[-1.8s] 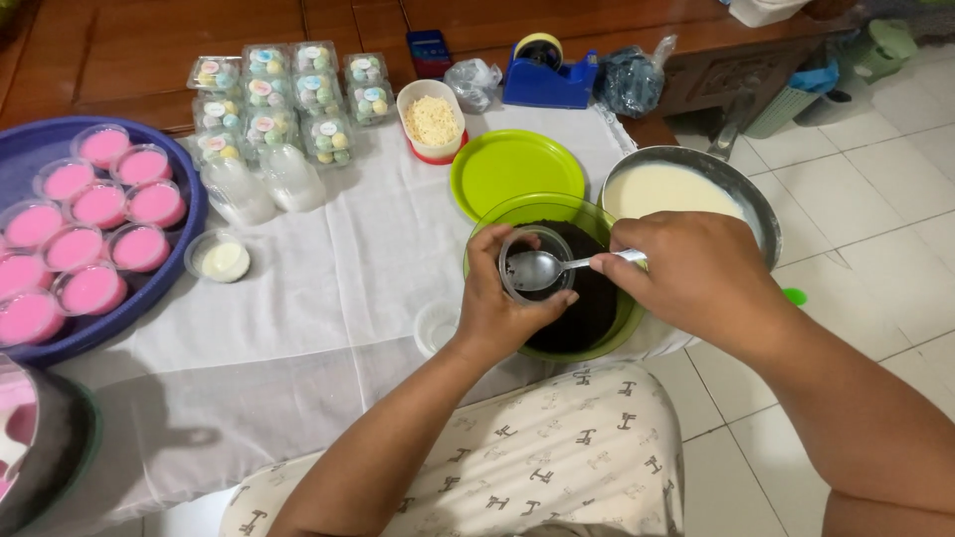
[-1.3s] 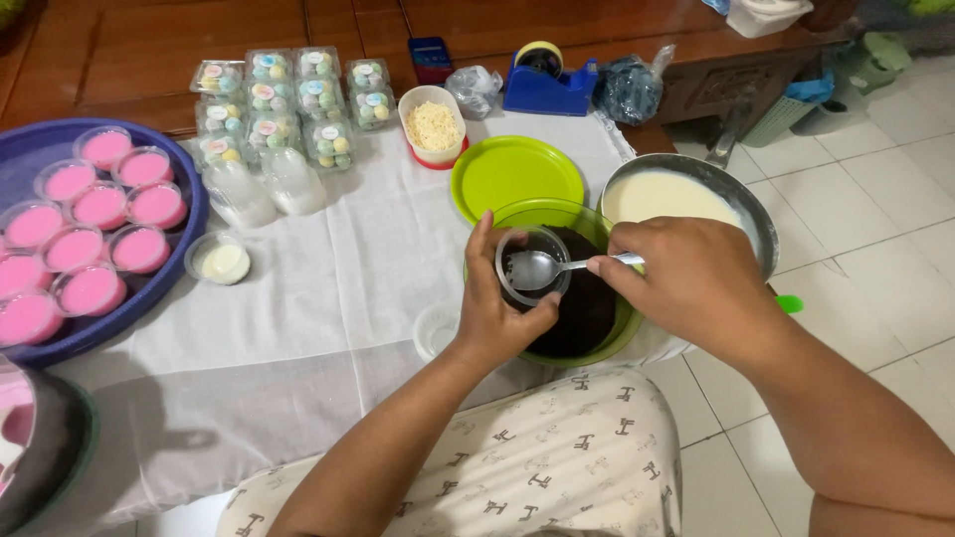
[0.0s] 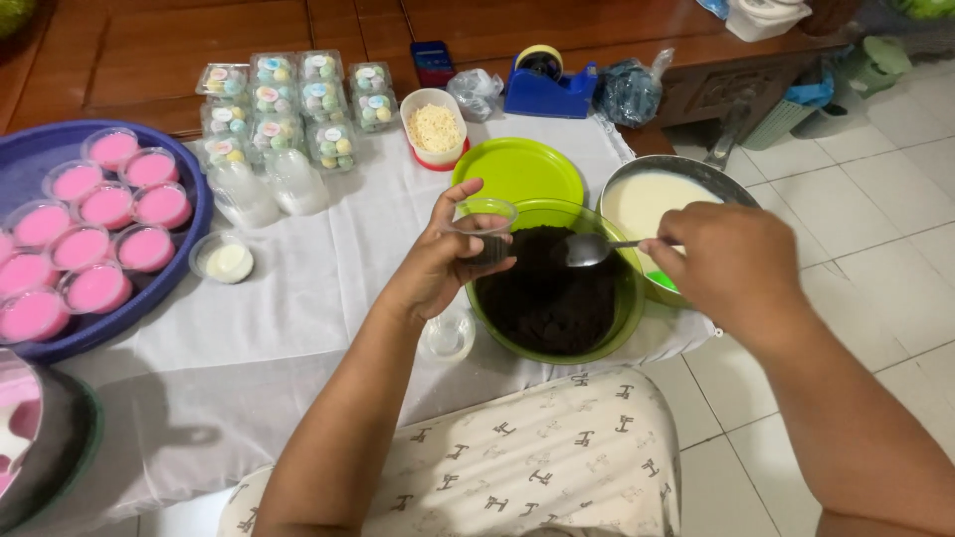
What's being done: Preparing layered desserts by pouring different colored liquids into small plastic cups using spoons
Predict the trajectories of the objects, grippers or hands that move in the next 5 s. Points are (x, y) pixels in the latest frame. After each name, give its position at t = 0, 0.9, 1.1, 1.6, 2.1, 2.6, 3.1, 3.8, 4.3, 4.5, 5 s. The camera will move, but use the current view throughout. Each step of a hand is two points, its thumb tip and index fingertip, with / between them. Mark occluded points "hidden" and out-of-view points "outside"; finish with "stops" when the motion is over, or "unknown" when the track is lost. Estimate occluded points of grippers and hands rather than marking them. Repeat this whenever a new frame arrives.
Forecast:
metal spoon: (621, 245) (591, 295) stops
green plastic ladle: (667, 280) (701, 284) (708, 276) (653, 212) (695, 228) (660, 235) (709, 225) (757, 200) (724, 192) stops
small clear plastic cup: (483, 236) (527, 246) (526, 243) (528, 244) (531, 246) (534, 245) (568, 225) (633, 210) stops
left hand: (471, 247)/(475, 182) (544, 287)/(533, 200) (542, 289)/(535, 203) (548, 289)/(532, 205) (551, 288)/(529, 200) (550, 287)/(529, 201) (586, 264)/(556, 187) (655, 247)/(628, 185) (653, 242)/(625, 177) (638, 243)/(625, 179) (637, 244)/(622, 190)
right hand: (655, 241)/(675, 241) (714, 278)/(722, 287) (730, 262)/(718, 308) (668, 218)/(671, 212) (717, 228)/(718, 234) (679, 236)/(671, 245) (733, 237)/(729, 240) (798, 218)/(787, 226) (757, 205)/(765, 196) (757, 206)/(764, 198) (754, 213)/(757, 210)

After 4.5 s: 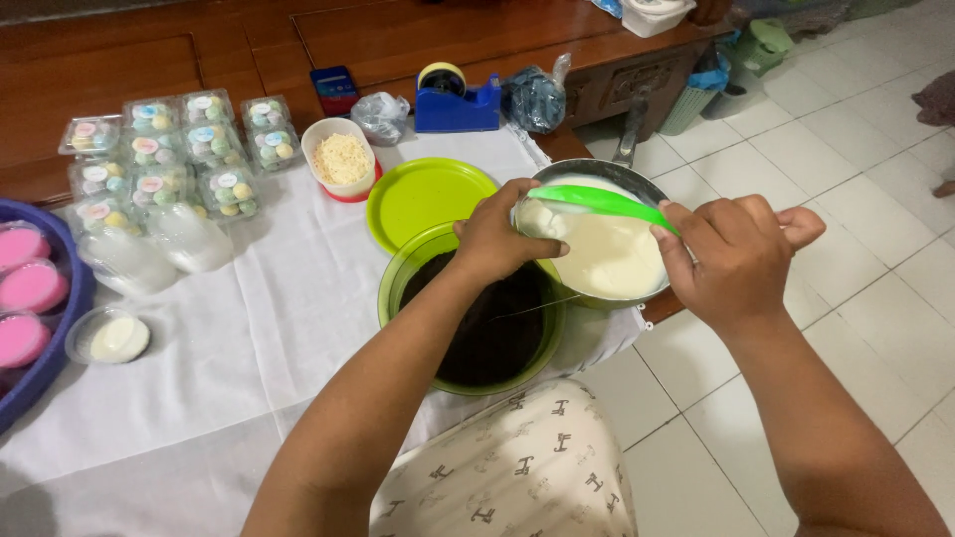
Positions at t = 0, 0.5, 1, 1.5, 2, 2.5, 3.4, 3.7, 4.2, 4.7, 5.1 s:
green plastic ladle: (622, 206) (623, 211) (625, 216) (638, 213) (641, 211) (651, 207) (567, 311) (512, 369) stops
small clear plastic cup: (539, 219) (544, 223) (546, 231) (552, 235) (564, 243) (571, 246) (286, 313) (134, 375) (50, 417) (72, 404) (89, 402)
left hand: (560, 256)/(540, 190) (556, 259)/(538, 202) (560, 272)/(537, 208) (569, 270)/(547, 204) (583, 265)/(558, 216) (582, 287)/(567, 212) (317, 343)/(277, 276) (186, 380)/(112, 353) (107, 405)/(9, 412) (126, 390)/(33, 400) (145, 392)/(54, 394)
right hand: (663, 210)/(668, 202) (659, 219)/(661, 216) (663, 225)/(666, 218) (670, 238)/(665, 234) (677, 238)/(670, 239) (694, 232)/(681, 235) (588, 288)/(598, 256) (448, 364)/(451, 328) (436, 376)/(432, 348) (437, 383)/(434, 355) (442, 385)/(438, 356)

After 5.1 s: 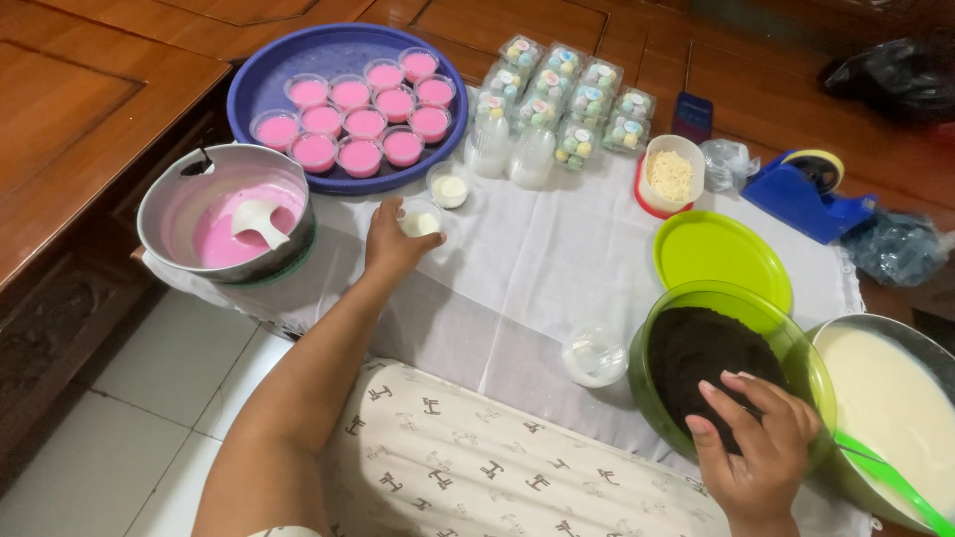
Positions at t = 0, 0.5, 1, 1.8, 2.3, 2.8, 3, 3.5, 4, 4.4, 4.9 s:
metal spoon: (744, 411) (744, 411) (744, 411) (749, 400) (742, 388) (733, 396) (718, 407) (739, 405) (752, 405) (818, 387) (773, 369)
small clear plastic cup: (419, 222) (421, 222) (429, 221) (450, 235) stops
small clear plastic cup: (594, 355) (594, 355) (594, 355) (604, 358) (612, 364) (603, 369) (606, 370) (613, 368) (659, 328) (731, 345) (750, 343)
left hand: (440, 240)/(398, 201) (444, 241)/(392, 195) (449, 231)/(396, 183) (580, 383)/(615, 333) (589, 394)/(626, 335) (580, 396)/(612, 345) (589, 397)/(615, 343) (603, 398)/(621, 347) (665, 369)/(664, 298) (727, 388)/(739, 300) (752, 375)/(766, 322)
right hand: (688, 415)/(702, 392) (758, 425)/(777, 394) (836, 434)/(865, 415) (816, 423)/(815, 422) (793, 412)/(786, 406) (788, 426)/(784, 419) (758, 423)/(759, 422) (794, 435)/(790, 426) (820, 436)/(809, 429) (914, 427)/(913, 425) (868, 391)/(861, 392)

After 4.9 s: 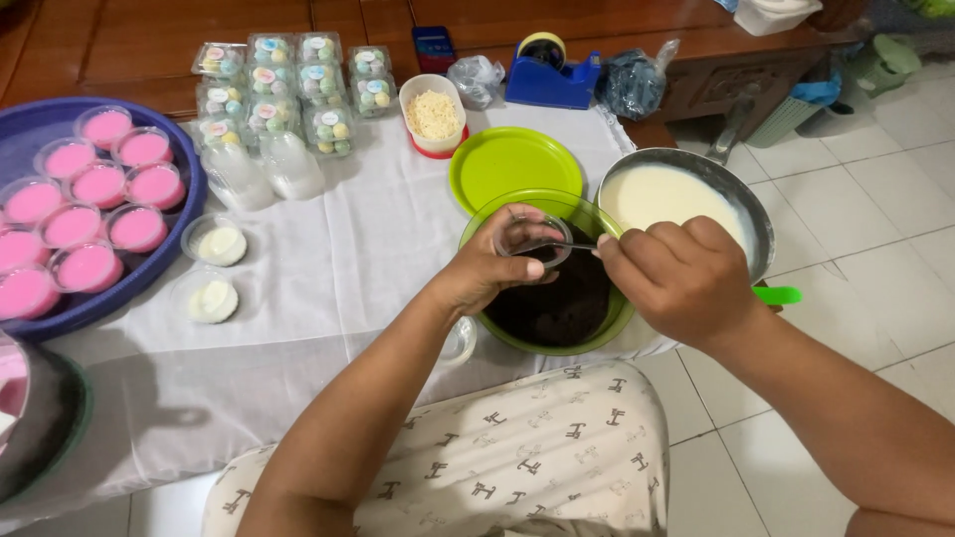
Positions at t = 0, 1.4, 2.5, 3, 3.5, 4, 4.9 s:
metal spoon: (579, 246) (576, 266) (569, 259) (574, 259) (629, 232) (657, 224) (566, 264)
small clear plastic cup: (533, 243) (537, 255) (532, 254) (532, 252) (512, 242) (511, 244) (526, 260)
left hand: (542, 271)/(539, 217) (566, 289)/(524, 219) (566, 285)/(508, 221) (565, 282)/(501, 228) (522, 272)/(517, 218) (525, 282)/(506, 216) (560, 282)/(497, 236)
right hand: (611, 238)/(608, 241) (613, 264)/(619, 264) (609, 259)/(617, 261) (609, 260)/(617, 262) (667, 239)/(672, 247) (693, 226)/(706, 224) (609, 267)/(614, 268)

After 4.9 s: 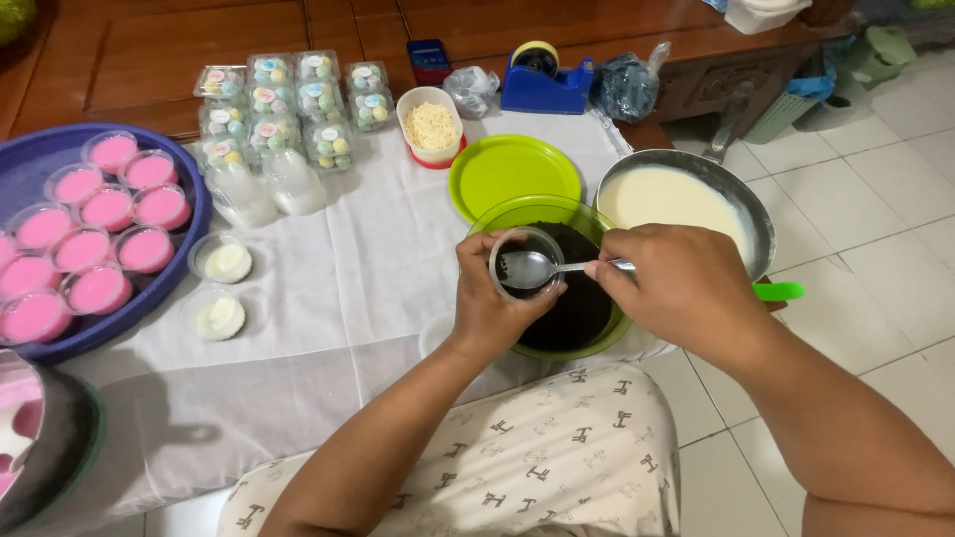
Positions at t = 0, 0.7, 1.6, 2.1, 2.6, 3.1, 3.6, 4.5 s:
metal spoon: (563, 267) (568, 262) (600, 243) (601, 279) (629, 269) stops
green plastic ladle: (762, 291) (762, 291) (762, 291) (762, 291) (737, 265) (749, 226) (757, 232) (812, 196)
small clear plastic cup: (525, 264) (529, 263) (492, 240) (496, 201) (532, 228) (534, 231) (565, 216) (650, 211)
left hand: (561, 285)/(496, 241) (550, 286)/(492, 214) (525, 270)/(479, 202) (495, 211)/(494, 153) (542, 271)/(539, 188) (547, 275)/(540, 196) (579, 255)/(556, 184) (665, 245)/(640, 184)
right hand: (607, 269)/(613, 269) (610, 261)/(617, 265) (646, 248)/(649, 255) (607, 286)/(618, 281) (741, 286)/(731, 277) (743, 245)/(737, 246) (772, 254)/(759, 263) (845, 229)/(828, 239)

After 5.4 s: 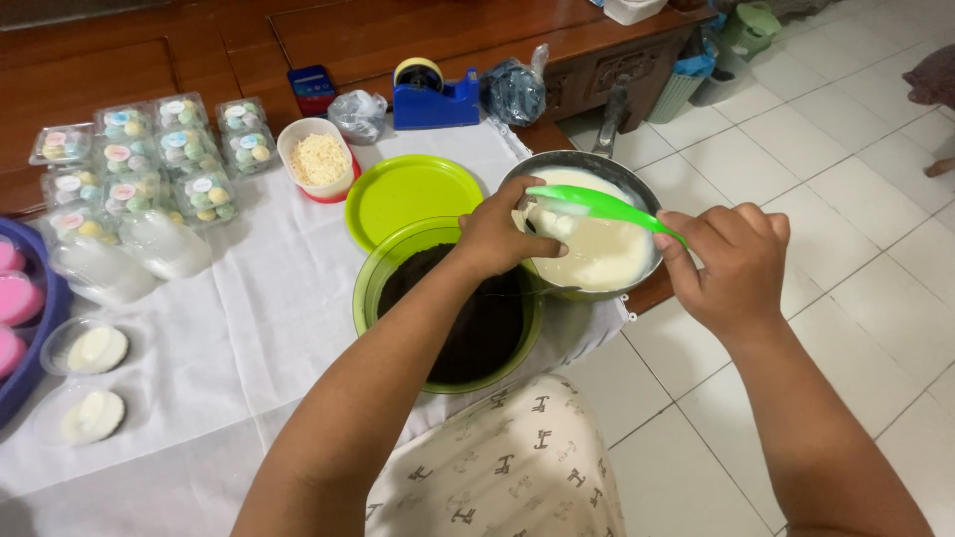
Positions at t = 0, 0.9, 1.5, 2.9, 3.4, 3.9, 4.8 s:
green plastic ladle: (621, 210) (620, 213) (614, 225) (631, 223) (655, 205) (624, 277) (604, 277)
small clear plastic cup: (552, 218) (547, 226) (548, 232) (553, 229) (550, 227) (532, 225) (546, 236)
left hand: (557, 256)/(543, 186) (557, 251)/(543, 202) (560, 260)/(540, 199) (566, 267)/(546, 200) (562, 259)/(544, 199) (545, 257)/(522, 197) (562, 269)/(540, 205)
right hand: (661, 224)/(663, 217) (660, 232)/(665, 221) (653, 241)/(657, 232) (671, 251)/(681, 239) (697, 235)/(677, 239) (638, 291)/(645, 285) (576, 238)/(571, 215)

